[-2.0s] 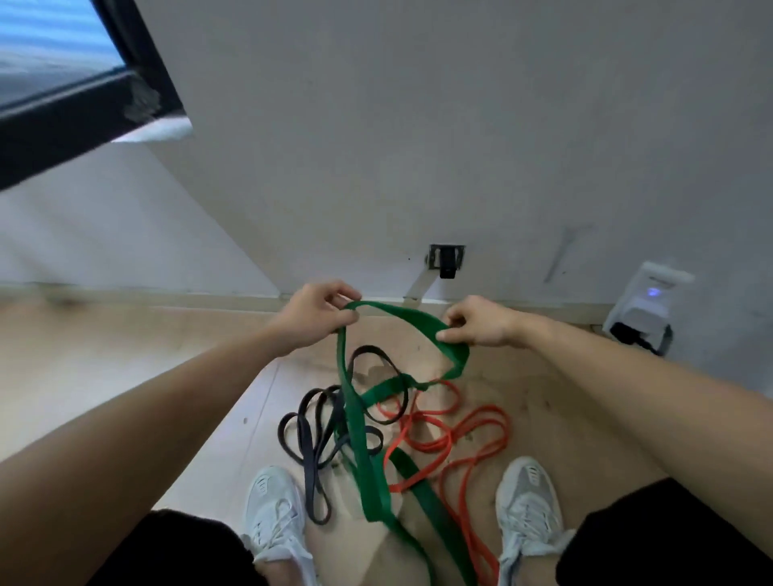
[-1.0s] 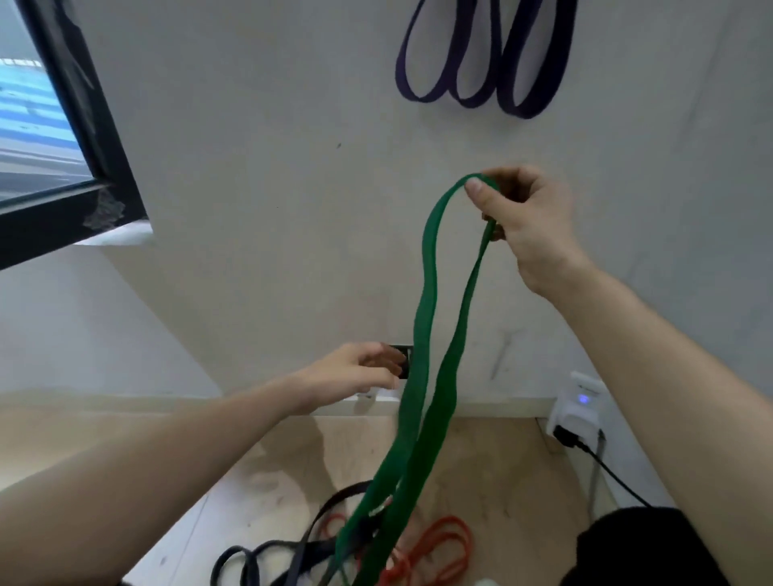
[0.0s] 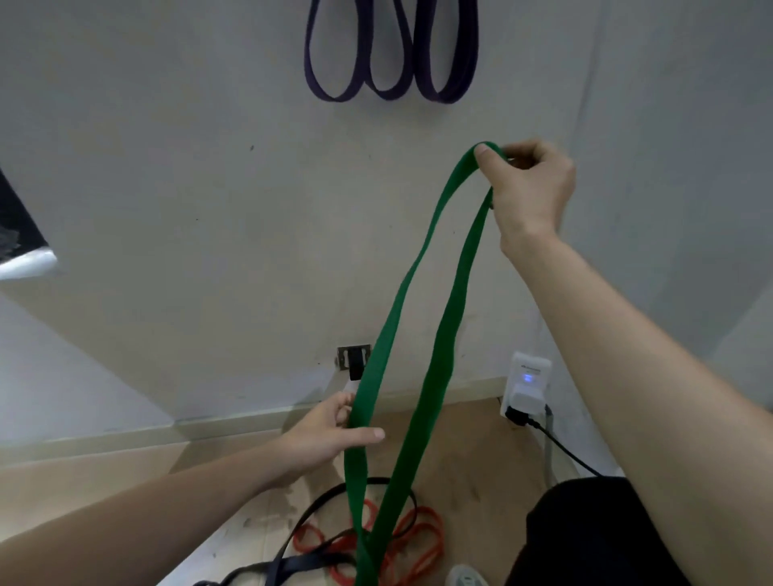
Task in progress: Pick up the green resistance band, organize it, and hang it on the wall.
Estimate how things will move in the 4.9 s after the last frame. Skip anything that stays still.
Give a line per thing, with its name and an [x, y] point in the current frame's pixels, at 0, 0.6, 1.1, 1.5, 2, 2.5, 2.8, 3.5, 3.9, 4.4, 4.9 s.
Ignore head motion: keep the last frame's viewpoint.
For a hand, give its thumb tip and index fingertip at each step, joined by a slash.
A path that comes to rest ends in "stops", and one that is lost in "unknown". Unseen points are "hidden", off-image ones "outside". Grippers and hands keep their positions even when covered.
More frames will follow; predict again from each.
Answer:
green resistance band: [377, 362] [368, 355] [304, 456] [257, 435] [234, 407] [229, 398] [207, 426] [292, 441] [320, 460] [298, 433] [346, 384]
left hand: [383, 434]/[374, 412] [334, 398]/[349, 394] [311, 361]/[305, 368] [252, 298]/[249, 301] [205, 287]/[226, 276] [185, 314]/[193, 283] [180, 303]/[193, 266] [211, 350]/[193, 319] [291, 380]/[273, 372] [271, 302]/[265, 306] [248, 313]/[249, 327]
right hand: [479, 141]/[495, 152] [452, 233]/[469, 237] [347, 397]/[329, 361] [258, 382]/[275, 347] [198, 376]/[223, 334] [236, 398]/[233, 372] [197, 400]/[205, 376] [278, 336]/[257, 340] [289, 359]/[282, 367] [297, 394]/[290, 375] [333, 290]/[320, 269]

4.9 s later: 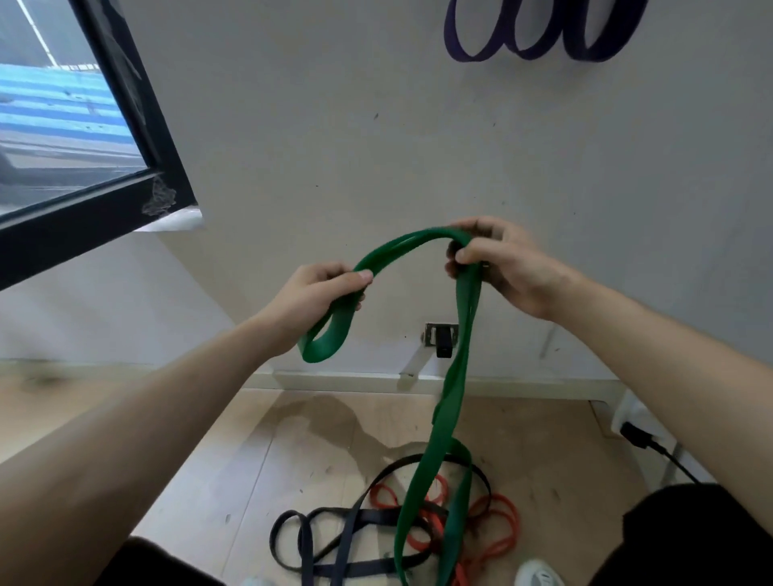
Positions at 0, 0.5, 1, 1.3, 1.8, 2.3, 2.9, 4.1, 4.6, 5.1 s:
green resistance band: [459, 356] [445, 367] [407, 389] [411, 356] [456, 351] [420, 381] [440, 330] [394, 364] [457, 339] [369, 389]
left hand: [372, 275]/[367, 290] [428, 290]/[413, 273] [421, 291]/[411, 287] [391, 237]/[385, 240] [376, 316]/[372, 308] [409, 295]/[399, 287] [369, 301]/[360, 286] [371, 267]/[374, 243] [395, 327]/[395, 309] [393, 281]/[382, 281]
right hand: [457, 260]/[442, 238] [447, 279]/[436, 255] [426, 328]/[409, 297] [409, 344]/[408, 335] [439, 275]/[438, 257] [412, 368]/[414, 352] [422, 307]/[404, 304] [400, 348]/[395, 332] [416, 303]/[414, 282] [406, 364]/[414, 353]

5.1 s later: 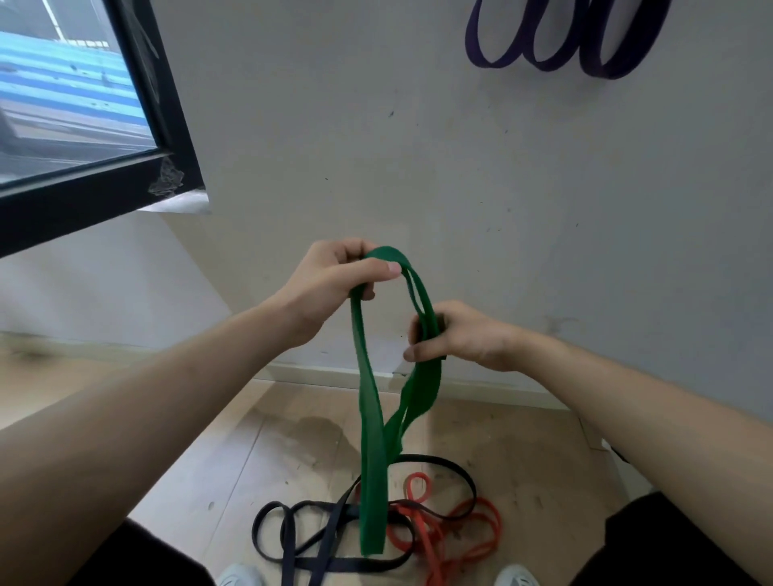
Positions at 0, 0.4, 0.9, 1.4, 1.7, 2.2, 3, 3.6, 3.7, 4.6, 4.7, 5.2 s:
green resistance band: [368, 381] [457, 328] [421, 341] [417, 273] [345, 308] [359, 352] [314, 336] [322, 338] [323, 338] [363, 350] [368, 345] [406, 293]
left hand: [401, 275]/[390, 275] [371, 295]/[366, 288] [419, 311]/[409, 301] [369, 255]/[363, 255] [388, 305]/[377, 291] [419, 286]/[410, 292] [355, 287]/[344, 293] [365, 302]/[350, 312] [367, 306]/[351, 313] [408, 306]/[399, 305] [408, 324]/[398, 312] [411, 332]/[403, 312]
right hand: [405, 359]/[413, 350] [434, 283]/[430, 270] [431, 340]/[415, 313] [422, 330]/[416, 312] [445, 289]/[435, 270] [419, 340]/[409, 310] [479, 335]/[482, 324] [498, 267]/[498, 263] [508, 252]/[501, 255] [403, 310]/[398, 293] [414, 301]/[406, 280] [509, 208]/[507, 201]

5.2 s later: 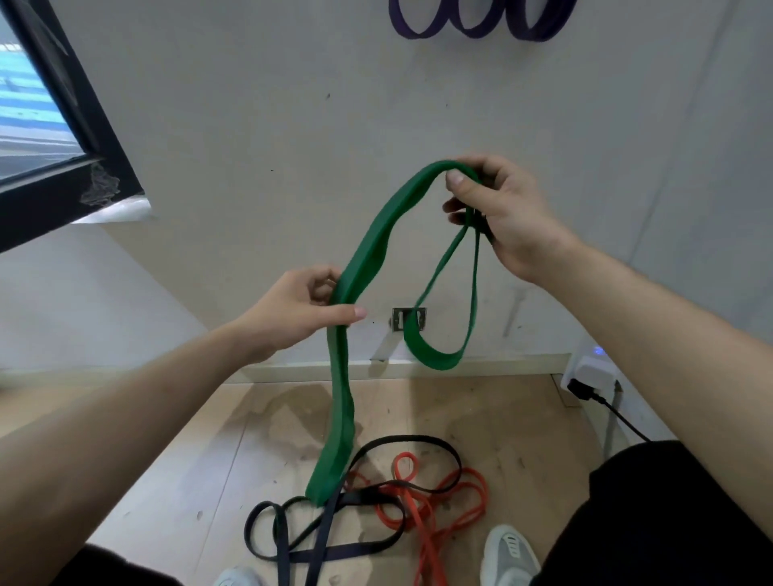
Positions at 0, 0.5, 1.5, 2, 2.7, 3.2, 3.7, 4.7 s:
green resistance band: [356, 278] [326, 308] [390, 353] [370, 351] [365, 319] [385, 301] [357, 331] [389, 321]
left hand: [366, 316]/[358, 298] [355, 250]/[356, 225] [353, 294]/[343, 267] [358, 274]/[341, 220] [392, 339]/[384, 301] [399, 324]/[392, 291] [383, 330]/[380, 296] [372, 317]/[378, 298]
right hand: [447, 181]/[445, 174] [436, 329]/[428, 320] [398, 288]/[392, 273] [367, 293]/[339, 237] [386, 246]/[384, 208] [464, 196]/[464, 168] [430, 311]/[414, 253] [406, 314]/[407, 299]

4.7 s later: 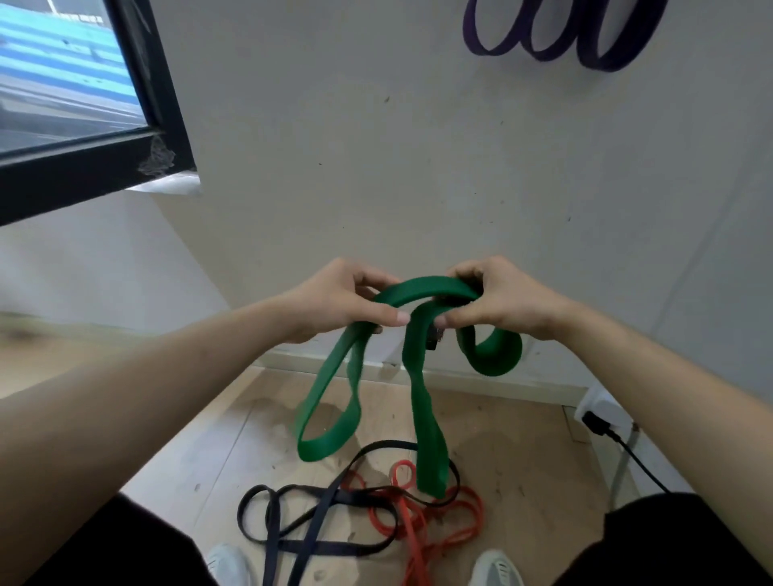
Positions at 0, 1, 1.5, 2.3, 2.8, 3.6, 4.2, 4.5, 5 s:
green resistance band: [420, 326] [408, 298] [383, 340] [418, 246] [456, 141] outside outside outside outside
left hand: [404, 319]/[413, 302] [432, 315]/[423, 293] [427, 312]/[434, 281] [429, 276]/[415, 244] [437, 130]/[439, 136] outside outside outside outside
right hand: [438, 322]/[440, 307] [464, 244]/[467, 235] [425, 330]/[412, 282] [484, 235]/[480, 226] [480, 174]/[491, 125] outside outside outside outside

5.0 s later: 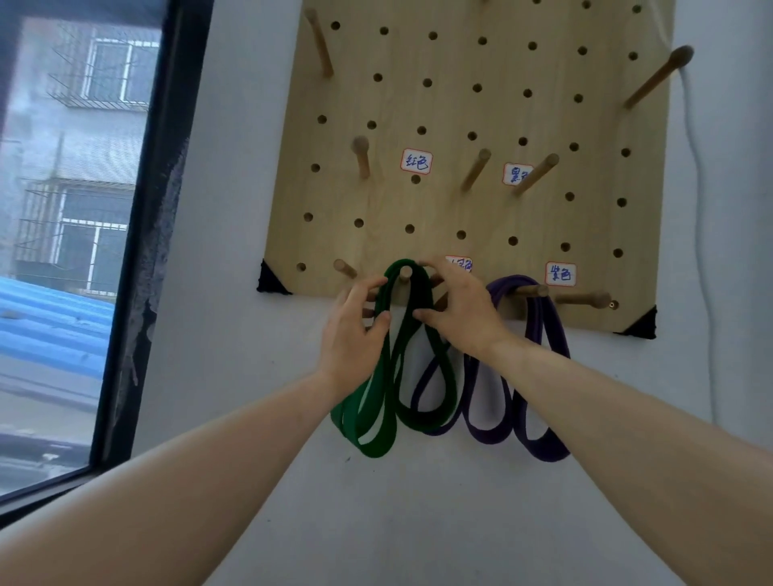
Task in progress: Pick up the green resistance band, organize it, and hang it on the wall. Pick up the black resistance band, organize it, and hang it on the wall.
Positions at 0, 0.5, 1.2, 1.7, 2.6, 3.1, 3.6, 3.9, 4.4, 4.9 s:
green resistance band: [396, 356] [396, 358] [354, 452] stops
left hand: [386, 313]/[386, 279] [402, 311]/[394, 279] outside outside outside outside outside outside outside [258, 583]/outside
right hand: [415, 311]/[416, 263] [411, 304]/[414, 263] outside outside outside outside outside outside outside outside

